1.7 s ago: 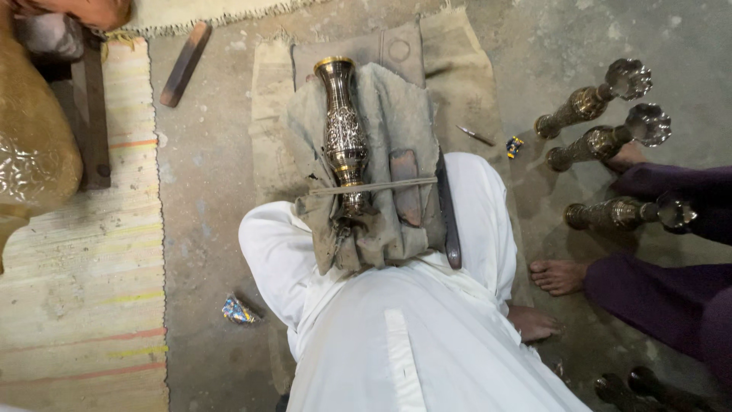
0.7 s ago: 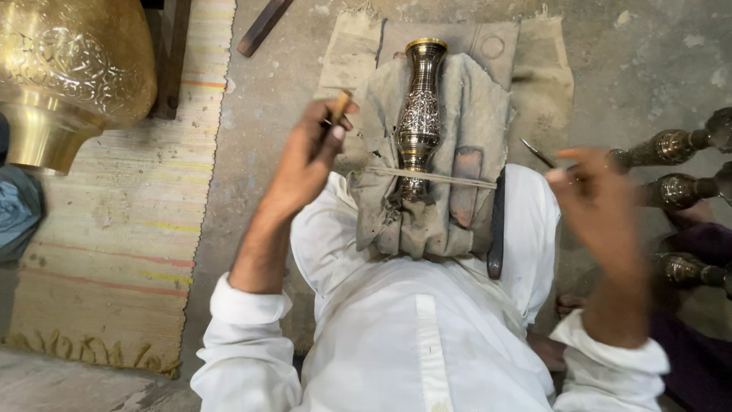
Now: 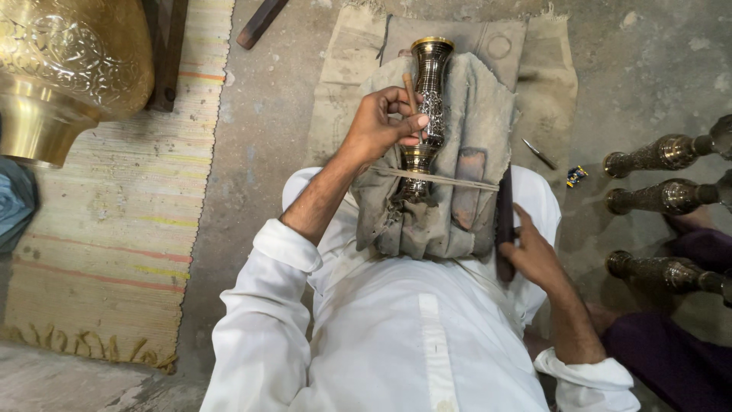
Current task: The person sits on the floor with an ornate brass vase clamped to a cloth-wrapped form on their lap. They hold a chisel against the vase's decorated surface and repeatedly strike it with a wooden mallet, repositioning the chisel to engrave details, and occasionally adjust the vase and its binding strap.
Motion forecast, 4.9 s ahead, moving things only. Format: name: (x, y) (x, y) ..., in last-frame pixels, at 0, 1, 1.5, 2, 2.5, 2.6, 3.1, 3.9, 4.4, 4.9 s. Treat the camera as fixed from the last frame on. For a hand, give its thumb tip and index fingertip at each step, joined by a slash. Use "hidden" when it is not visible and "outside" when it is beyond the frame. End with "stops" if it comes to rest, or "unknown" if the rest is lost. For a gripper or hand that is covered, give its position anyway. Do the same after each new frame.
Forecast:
small chisel with orange-brown handle: (412, 101) (465, 125) (469, 126) (471, 127) (471, 127) (472, 128) (472, 130) (454, 121) (460, 125) (462, 125)
dark wooden mallet stick: (504, 223) (540, 165) (564, 153) (547, 159) (577, 157) (545, 162) (562, 160) (555, 153) (546, 150) (570, 147)
left hand: (431, 115)/(428, 98) (465, 140)/(473, 112) (466, 139)/(471, 115) (465, 139)/(472, 116) (466, 140)/(476, 116) (466, 140)/(478, 116) (465, 140)/(478, 118) (458, 137)/(458, 111) (457, 140)/(458, 117) (457, 141)/(458, 118)
right hand: (494, 238)/(511, 185) (512, 176)/(533, 158) (544, 163)/(564, 136) (539, 166)/(560, 147) (539, 166)/(561, 144) (538, 170)/(560, 146) (539, 173)/(561, 155) (539, 178)/(556, 159) (540, 163)/(561, 136) (544, 161)/(565, 141)

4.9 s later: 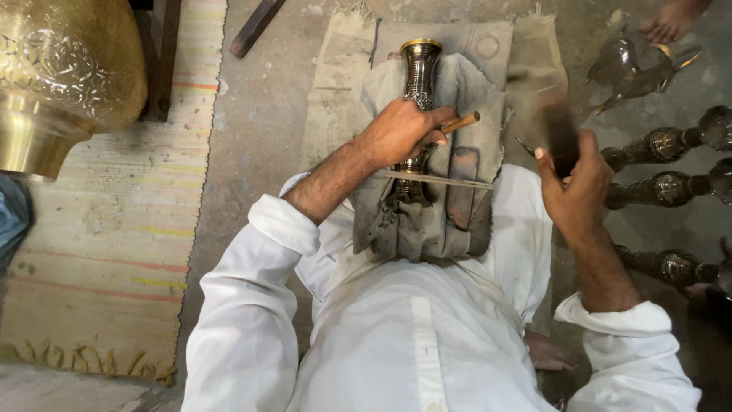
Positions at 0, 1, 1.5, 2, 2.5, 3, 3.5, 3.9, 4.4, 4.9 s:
small chisel with orange-brown handle: (454, 125) (453, 129) (453, 120) (438, 116) (438, 123) (441, 125) (443, 125) (443, 126) (439, 124) (436, 114)
dark wooden mallet stick: (562, 143) (538, 154) (562, 139) (532, 147) (542, 129) (560, 121) (542, 128) (562, 124) (542, 139) (565, 137)
left hand: (450, 140)/(450, 118) (450, 141)/(460, 120) (450, 137)/(453, 114) (440, 133)/(440, 109) (439, 138)/(437, 117) (439, 137)/(437, 120) (439, 138)/(437, 122) (441, 140)/(442, 120) (440, 137)/(441, 118) (436, 130)/(437, 105)
right hand: (536, 158)/(557, 137) (537, 162)/(559, 141) (541, 157)/(563, 141) (532, 167)/(547, 145) (541, 138)/(553, 115) (539, 140)/(557, 121) (540, 145)/(553, 124) (543, 142)/(560, 125) (548, 153)/(564, 130) (555, 148)/(557, 120)

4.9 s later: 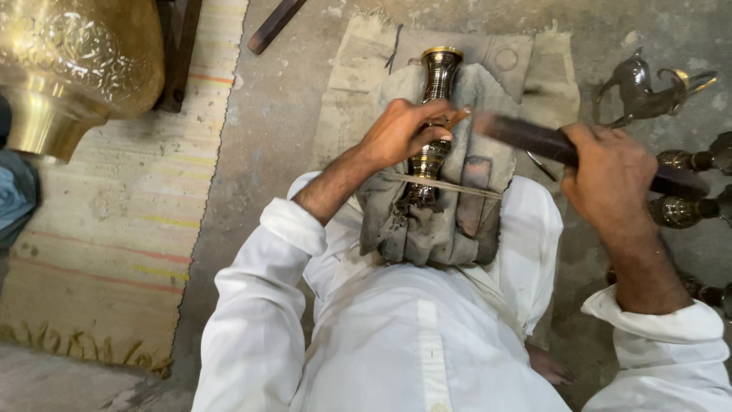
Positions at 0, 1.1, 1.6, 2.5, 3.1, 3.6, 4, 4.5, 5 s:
small chisel with orange-brown handle: (452, 121) (442, 130) (444, 132) (442, 123) (424, 113) (457, 145) (455, 146) stops
dark wooden mallet stick: (578, 152) (558, 119) (581, 108) (587, 105) (547, 120) (541, 159) (561, 165) (561, 163) (560, 151)
left hand: (451, 137)/(453, 113) (438, 142)/(443, 121) (429, 140)/(445, 119) (441, 138)/(445, 114) (430, 129)/(428, 106) (455, 157)/(455, 137) (454, 158)/(455, 138) (452, 157)/(456, 138) (438, 153)/(451, 135)
right hand: (567, 163)/(571, 135) (562, 131)/(567, 110) (555, 128)/(573, 113) (570, 130)/(586, 112) (540, 156)/(550, 135) (529, 172)/(547, 155) (561, 175)/(568, 149) (564, 177)/(574, 150) (560, 169)/(571, 141)

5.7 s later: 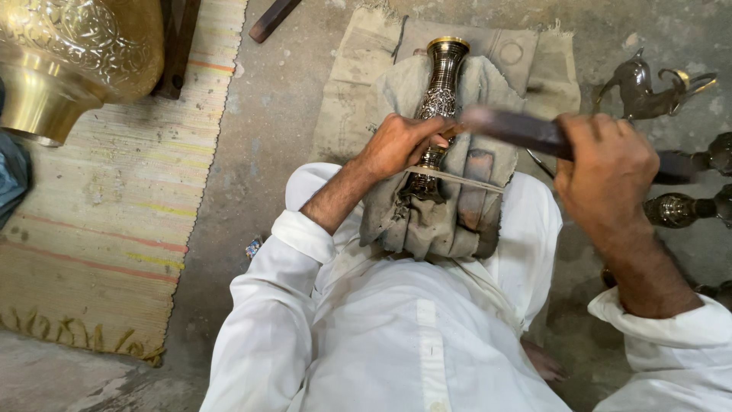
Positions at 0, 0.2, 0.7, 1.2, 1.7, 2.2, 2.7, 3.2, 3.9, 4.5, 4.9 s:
small chisel with orange-brown handle: (447, 133) (445, 134) (438, 132) (427, 133) (420, 132) (408, 129) (357, 152) (342, 153) (375, 127) (473, 120) (480, 127)
dark wooden mallet stick: (572, 142) (572, 140) (557, 121) (550, 109) (560, 109) (571, 110) (439, 205) (443, 206) (470, 179) (519, 197) (542, 164)
left hand: (432, 143)/(449, 123) (433, 143)/(445, 124) (424, 142)/(440, 124) (422, 137)/(430, 122) (419, 137)/(426, 122) (414, 129)/(411, 116) (370, 157)/(362, 149) (356, 159)/(349, 153) (384, 143)/(378, 123) (469, 137)/(479, 111) (469, 141)/(484, 114)
right hand: (562, 148)/(568, 124) (563, 143)/(568, 126) (563, 133)/(567, 109) (560, 128)/(557, 105) (550, 118)/(542, 97) (543, 117)/(535, 99) (436, 208)/(441, 193) (437, 210)/(448, 193) (449, 204)/(466, 196) (500, 204)/(498, 188) (517, 181)/(534, 166)

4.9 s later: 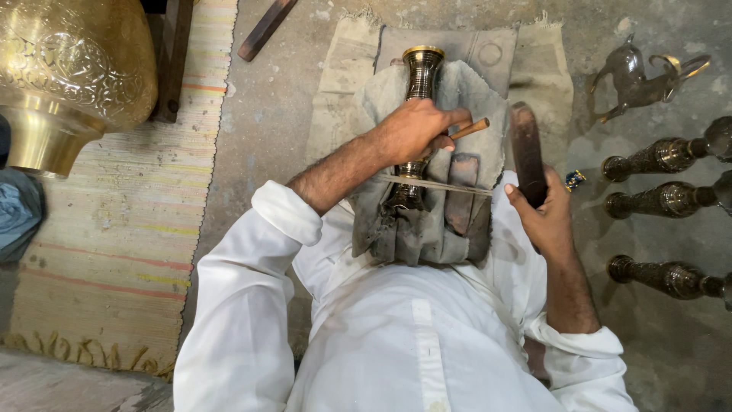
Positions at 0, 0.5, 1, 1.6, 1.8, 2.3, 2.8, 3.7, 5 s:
dark wooden mallet stick: (530, 164) (551, 157) (531, 159) (533, 165) (542, 170) (538, 152) (570, 135) (545, 151) (541, 145)
left hand: (453, 146)/(466, 118) (454, 147)/(467, 122) (454, 149)/(467, 125) (453, 150)/(467, 127) (455, 148)/(469, 124) (456, 142)/(465, 112) (449, 148)/(452, 124) (450, 146)/(458, 124) (451, 142)/(457, 114)
right hand: (506, 182)/(522, 166) (529, 177)/(547, 156) (525, 173)/(546, 155) (528, 177)/(552, 160) (529, 180)/(550, 160) (538, 175)/(549, 150) (526, 160)/(549, 141) (534, 163)/(560, 141) (543, 156)/(567, 139)

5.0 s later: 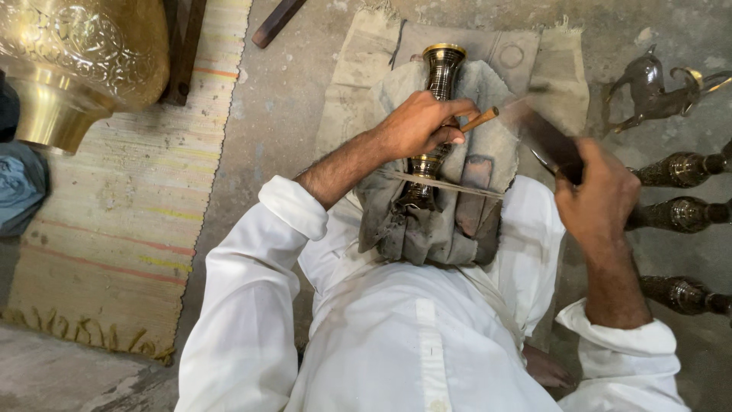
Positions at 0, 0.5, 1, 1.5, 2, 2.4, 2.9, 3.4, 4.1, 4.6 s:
small chisel with orange-brown handle: (472, 124) (455, 127) (456, 132) (457, 131) (457, 133) (458, 133) (459, 122) (440, 126) stops
dark wooden mallet stick: (557, 151) (548, 153) (570, 134) (575, 133) (565, 149) (563, 151) (573, 143) (577, 109) (558, 107) (575, 123)
left hand: (466, 142)/(475, 115) (453, 141)/(459, 115) (454, 145)/(458, 122) (455, 144)/(457, 123) (454, 147)/(459, 126) (453, 144)/(459, 124) (455, 140)/(458, 113) (438, 141)/(444, 116) stops
right hand: (558, 162)/(584, 147) (533, 179)/(551, 162) (567, 147)/(587, 133) (560, 150)/(578, 133) (560, 156)/(575, 139) (565, 161)/(577, 145) (568, 158)/(576, 133) (544, 128)/(568, 118) (556, 119)/(565, 103) (561, 123)/(567, 107)

